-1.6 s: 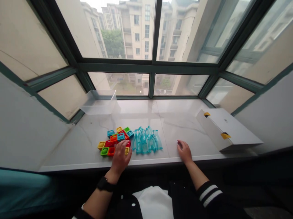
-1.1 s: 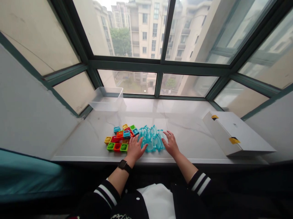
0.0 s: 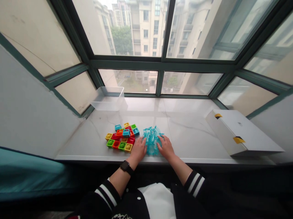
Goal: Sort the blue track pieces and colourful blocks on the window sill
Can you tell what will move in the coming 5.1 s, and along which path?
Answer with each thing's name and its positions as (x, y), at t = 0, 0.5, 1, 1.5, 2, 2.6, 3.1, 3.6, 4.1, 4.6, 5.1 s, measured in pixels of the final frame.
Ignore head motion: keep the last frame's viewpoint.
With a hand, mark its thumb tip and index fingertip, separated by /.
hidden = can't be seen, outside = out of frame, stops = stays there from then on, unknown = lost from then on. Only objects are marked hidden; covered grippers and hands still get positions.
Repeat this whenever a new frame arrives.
wavy translucent blue track piece: hidden (166, 142) (167, 142) (168, 144) (172, 138) (158, 143) (159, 141) (170, 135) (194, 132) stops
left hand: (146, 145)/(147, 138) (146, 146)/(143, 137) (145, 146)/(143, 137) (145, 146)/(143, 137) (145, 147)/(144, 138) (153, 144)/(151, 135) (152, 140)/(149, 131) (147, 146)/(146, 139) (146, 148)/(147, 140) stops
right hand: (158, 143)/(157, 136) (166, 143)/(166, 136) (171, 144)/(170, 140) (171, 145)/(170, 141) (176, 141)/(175, 138) (169, 144)/(167, 140) (169, 146)/(168, 138) (177, 144)/(178, 139) (196, 137)/(199, 138) stops

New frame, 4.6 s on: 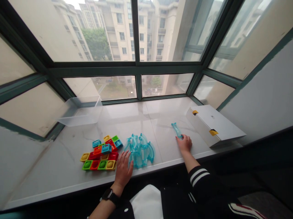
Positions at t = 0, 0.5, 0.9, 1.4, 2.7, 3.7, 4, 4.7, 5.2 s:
curved translucent blue track piece: (152, 151) (152, 151) (152, 151) (151, 151) (143, 146) (143, 143) (150, 138) (166, 131) (166, 131)
left hand: (131, 161)/(131, 152) (131, 161)/(131, 153) (132, 161)/(132, 153) (131, 161)/(132, 153) (131, 158)/(132, 152) (144, 149)/(144, 147) (145, 151)/(145, 145) (140, 156)/(140, 145) (138, 155)/(139, 145)
right hand: (177, 137)/(181, 136) (178, 137)/(182, 135) (165, 147)/(165, 142) (153, 153)/(155, 155) (146, 152)/(147, 146) (147, 152)/(144, 150) (154, 147)/(152, 145) (168, 138)/(167, 136) (168, 138)/(166, 136)

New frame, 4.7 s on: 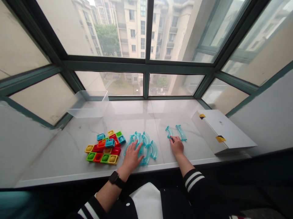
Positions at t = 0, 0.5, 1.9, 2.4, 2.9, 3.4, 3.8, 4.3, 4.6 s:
curved translucent blue track piece: (154, 150) (154, 150) (154, 150) (155, 151) (158, 150) (153, 147) (144, 148) (140, 147) (140, 150)
left hand: (141, 154)/(142, 143) (140, 153)/(142, 143) (147, 159)/(141, 143) (143, 156)/(141, 143) (142, 155)/(141, 143) (141, 154)/(142, 144) (137, 144)/(137, 138) (137, 145)/(137, 139) (135, 142)/(135, 137)
right hand: (171, 139)/(170, 137) (171, 139)/(169, 137) (157, 152)/(156, 148) (161, 152)/(157, 150) (165, 151)/(160, 149) (157, 149)/(154, 145) (151, 152)/(146, 147) (148, 153)/(143, 147) (147, 155)/(144, 153)

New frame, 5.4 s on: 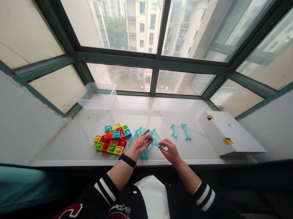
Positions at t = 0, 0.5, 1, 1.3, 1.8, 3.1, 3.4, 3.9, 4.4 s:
curved translucent blue track piece: (155, 138) (166, 136) (175, 130) stops
left hand: (150, 134)/(149, 130) (160, 133)/(160, 128) (176, 138)/(176, 134) (176, 139)/(175, 132) (176, 140)/(174, 132) (176, 139)/(173, 131) (175, 139)/(172, 131) (175, 137)/(171, 130) (132, 137)/(132, 133)
right hand: (160, 146)/(158, 145) (170, 145)/(166, 142) (179, 138)/(176, 136) (178, 136)/(175, 133) (177, 136)/(174, 133) (177, 137)/(175, 132) (177, 136)/(175, 132) (177, 138)/(177, 131) (170, 145)/(169, 141)

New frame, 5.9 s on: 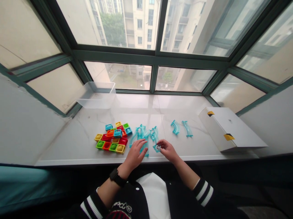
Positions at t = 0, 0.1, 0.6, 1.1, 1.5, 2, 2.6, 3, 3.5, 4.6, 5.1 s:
curved translucent blue track piece: (155, 143) (153, 142) (150, 141) (154, 146) (155, 146) (153, 140) (170, 130) (177, 127) (176, 124) stops
left hand: (147, 148)/(148, 142) (147, 145)/(148, 141) (149, 146)/(149, 145) (148, 149)/(151, 148) (149, 149)/(153, 149) (150, 141)/(149, 140) (169, 136)/(167, 135) (176, 134)/(177, 130) (176, 134)/(175, 126) stops
right hand: (157, 147)/(157, 145) (157, 148)/(156, 145) (155, 150)/(152, 143) (160, 142)/(159, 137) (162, 142)/(159, 139) (156, 150)/(153, 144) (171, 141)/(169, 139) (181, 135)/(178, 134) (179, 131)/(177, 130) stops

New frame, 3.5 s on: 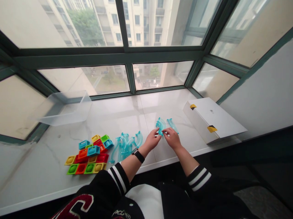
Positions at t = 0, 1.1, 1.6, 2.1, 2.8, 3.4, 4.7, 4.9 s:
left hand: (161, 136)/(160, 128) (160, 136)/(159, 129) (161, 136)/(159, 128) (140, 137)/(140, 130) (115, 159)/(116, 153) (112, 161)/(113, 152) (111, 158)/(113, 150) (109, 158)/(114, 150)
right hand: (164, 132)/(162, 132) (164, 133)/(161, 132) (163, 133)/(161, 132) (165, 142)/(165, 139) (147, 151)/(145, 150) (146, 154)/(143, 154) stops

